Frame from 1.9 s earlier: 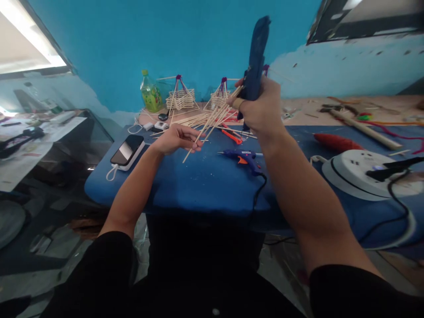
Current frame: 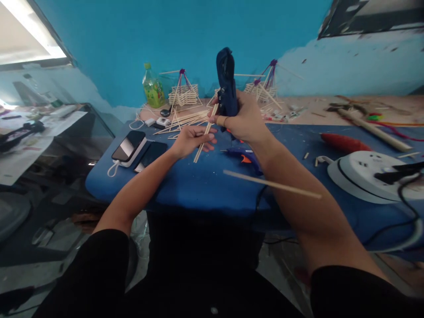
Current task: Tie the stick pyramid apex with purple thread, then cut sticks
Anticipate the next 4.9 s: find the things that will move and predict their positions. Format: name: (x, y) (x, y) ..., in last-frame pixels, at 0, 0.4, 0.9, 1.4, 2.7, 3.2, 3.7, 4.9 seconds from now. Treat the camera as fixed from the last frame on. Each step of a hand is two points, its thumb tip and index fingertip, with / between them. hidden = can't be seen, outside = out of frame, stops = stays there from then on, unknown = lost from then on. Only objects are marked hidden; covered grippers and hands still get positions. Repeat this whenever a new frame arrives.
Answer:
dark blue cutting pliers: (227, 88) (221, 94) (239, 83) (238, 80) (270, 68) (242, 95) (234, 85) (247, 79)
small bunch of wooden sticks: (206, 134) (206, 113) hidden hidden hidden (202, 106) (204, 101) (211, 125)
thin wooden stick: (272, 185) (254, 211) (233, 245) hidden hidden hidden hidden hidden
left hand: (218, 134)/(218, 134) (206, 123)/(207, 130) (239, 247)/(238, 245) unknown
right hand: (208, 121)/(214, 105) (207, 123)/(213, 108) (213, 111)/(226, 99) (214, 108)/(226, 98) (227, 87)/(237, 88) (217, 107)/(223, 98) (216, 113)/(222, 101) (219, 103)/(228, 94)

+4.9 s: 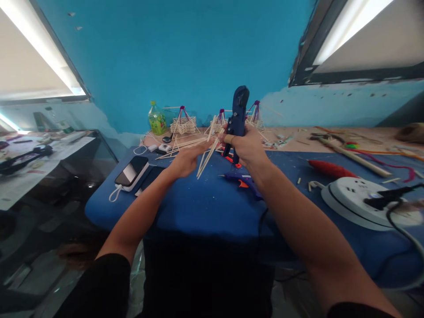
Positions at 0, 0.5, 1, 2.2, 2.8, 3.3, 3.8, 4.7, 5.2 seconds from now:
dark blue cutting pliers: (237, 119) (242, 120) (240, 118) (226, 123) (227, 122) (221, 143) (207, 163) (204, 139) (210, 137)
small bunch of wooden sticks: (209, 154) (213, 149) (212, 152) (210, 158) (211, 159) (204, 147) (186, 136) (195, 174) (199, 170)
left hand: (197, 157)/(215, 141) (213, 155)/(216, 139) (215, 157)/(219, 155) (214, 165)/(217, 162) (215, 165)/(217, 163) (201, 142)/(204, 158) (189, 136)/(191, 135) (201, 177)/(202, 175) (202, 183)/(203, 180)
right hand: (215, 136)/(222, 129) (220, 136)/(227, 129) (215, 135)/(222, 128) (209, 143)/(215, 135) (206, 140)/(214, 135) (203, 150)/(209, 143) (203, 172)/(196, 162) (187, 165)/(200, 156) (191, 162)/(204, 152)

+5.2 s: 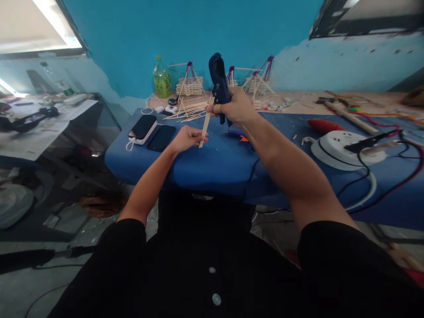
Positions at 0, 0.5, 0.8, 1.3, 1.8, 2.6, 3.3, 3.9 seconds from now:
dark blue cutting pliers: (220, 85) (210, 84) (215, 88) (208, 87) (210, 89) (222, 76) (219, 113) (226, 115)
left hand: (207, 137)/(208, 136) (205, 140)/(205, 138) (206, 141)/(206, 139) (205, 140)/(205, 138) (207, 139)/(205, 141) (209, 128)/(210, 126) (209, 129)/(211, 128) (212, 130)/(214, 130)
right hand: (200, 112)/(212, 102) (194, 113)/(207, 105) (202, 117)/(214, 109) (195, 116)/(208, 109) (194, 118)/(209, 108) (204, 105)/(216, 98) (227, 124)/(224, 116) (230, 124)/(234, 122)

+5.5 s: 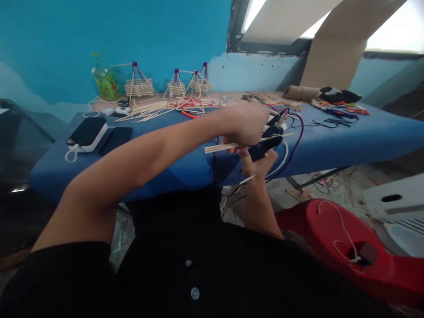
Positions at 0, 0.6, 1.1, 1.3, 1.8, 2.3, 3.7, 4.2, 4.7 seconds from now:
dark blue cutting pliers: (262, 148) (291, 147) (269, 148) (277, 149) (292, 144) (276, 146) hidden (312, 156) (282, 160)
small bunch of wooden sticks: (232, 146) (255, 145) (245, 143) (248, 146) (249, 144) (167, 137) (160, 140) stops
thin wooden stick: hidden hidden hidden hidden hidden (252, 137) (286, 130) (274, 149) (253, 150)
left hand: (242, 149)/(257, 151) (273, 150)/(275, 155) (252, 149)/(265, 151) (257, 149)/(268, 155) (256, 146)/(263, 154) (165, 140)/(166, 141) (250, 141)/(254, 138) (258, 193)/(258, 132) (250, 189)/(241, 149)
right hand: (240, 146)/(245, 152) (257, 143)/(262, 151) (245, 146)/(252, 153) (247, 147)/(256, 156) (261, 139)/(267, 151) (250, 142)/(258, 154) unknown

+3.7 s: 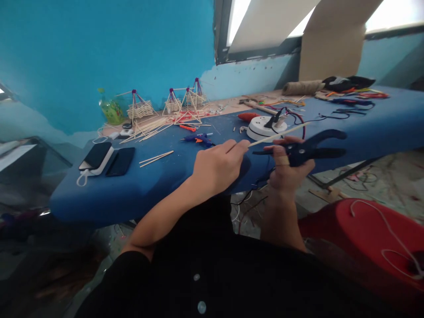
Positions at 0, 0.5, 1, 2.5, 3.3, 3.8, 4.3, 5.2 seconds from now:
dark blue cutting pliers: hidden (305, 160) (280, 165) (236, 162) (236, 163) (269, 159) (380, 182) (272, 166)
thin wooden stick: (275, 136) (266, 156) (248, 157) (230, 158) (230, 159) (258, 155) (312, 156) (215, 155)
left hand: (240, 150)/(246, 146) (260, 202)/(249, 140) (252, 198)/(237, 158) (212, 161)/(214, 162) (213, 163)/(215, 166) (241, 160)/(245, 158) (281, 165)/(286, 168) (150, 160)/(155, 159)

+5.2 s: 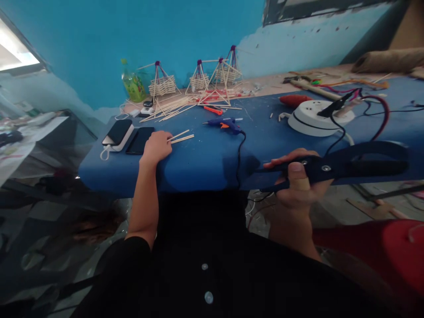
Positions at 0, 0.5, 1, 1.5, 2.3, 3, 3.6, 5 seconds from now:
dark blue cutting pliers: (328, 166) (307, 166) (281, 164) (253, 157) (250, 157) (257, 155) (254, 154) (372, 158)
small bunch of wooden sticks: (179, 138) (183, 120) (185, 140) stops
thin wooden stick: (250, 144) (213, 141) stops
thin wooden stick: hidden hidden (192, 128) (236, 137) (251, 148) (253, 145) (252, 147) (298, 145)
left hand: (168, 142)/(173, 141) (173, 130)/(180, 133) (192, 137)/(193, 135) (225, 140)/(230, 140) (236, 151)/(241, 152) (222, 147)/(228, 149) (224, 149)/(228, 151) (278, 145)/(277, 148)
right hand: (287, 161)/(283, 163) (270, 163)/(268, 161) (255, 165)/(252, 164) (237, 164)/(239, 163) (236, 164)/(239, 170) (240, 161)/(241, 162) (239, 162)/(239, 159) (308, 145)/(317, 162)

